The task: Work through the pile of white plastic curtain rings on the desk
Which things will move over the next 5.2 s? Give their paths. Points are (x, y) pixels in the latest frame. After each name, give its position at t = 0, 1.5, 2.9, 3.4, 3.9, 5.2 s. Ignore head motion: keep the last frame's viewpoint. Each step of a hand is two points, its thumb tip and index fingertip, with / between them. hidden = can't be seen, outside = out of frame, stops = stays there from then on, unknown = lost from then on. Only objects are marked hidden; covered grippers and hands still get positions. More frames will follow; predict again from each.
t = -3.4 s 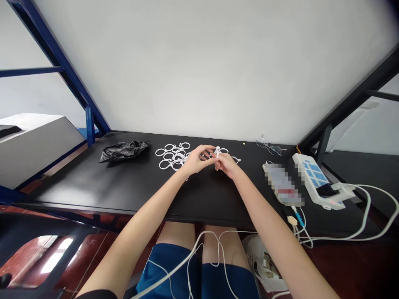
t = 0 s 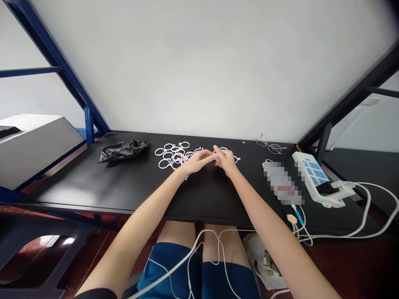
left hand: (217, 156)/(216, 160) (215, 154)/(214, 153) (213, 160)/(212, 157) (209, 160)/(211, 159) (210, 161)/(212, 160) (201, 158)/(202, 157)
right hand: (214, 146)/(222, 161) (214, 146)/(219, 160) (213, 148)/(217, 151) (209, 153)/(215, 154) (209, 153)/(214, 154) (218, 150)/(221, 152)

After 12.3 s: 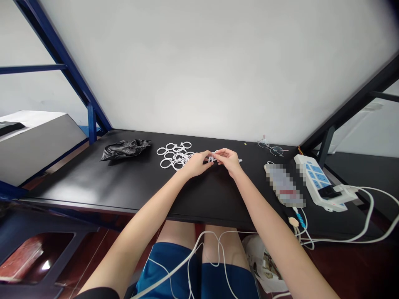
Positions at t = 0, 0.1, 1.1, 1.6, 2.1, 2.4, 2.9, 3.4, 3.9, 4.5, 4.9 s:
left hand: (213, 163)/(215, 158) (213, 163)/(215, 157) (212, 159)/(214, 159) (213, 159)/(213, 159) (211, 157)/(212, 159) (211, 156)/(212, 158) (212, 153)/(212, 156) stops

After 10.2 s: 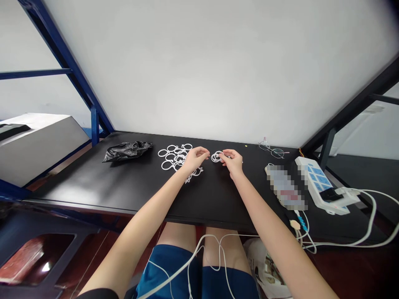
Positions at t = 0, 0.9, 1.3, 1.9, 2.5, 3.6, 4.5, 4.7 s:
white plastic curtain ring: hidden hidden (199, 158) (202, 155) (200, 151) (200, 151) (197, 150) (196, 149)
left hand: (210, 154)/(209, 154) (197, 159)/(201, 157) (196, 159)/(202, 159) (202, 153)/(205, 153) (201, 146)/(201, 147) (202, 146)/(200, 147) (199, 146)/(197, 145) (200, 146)/(198, 144)

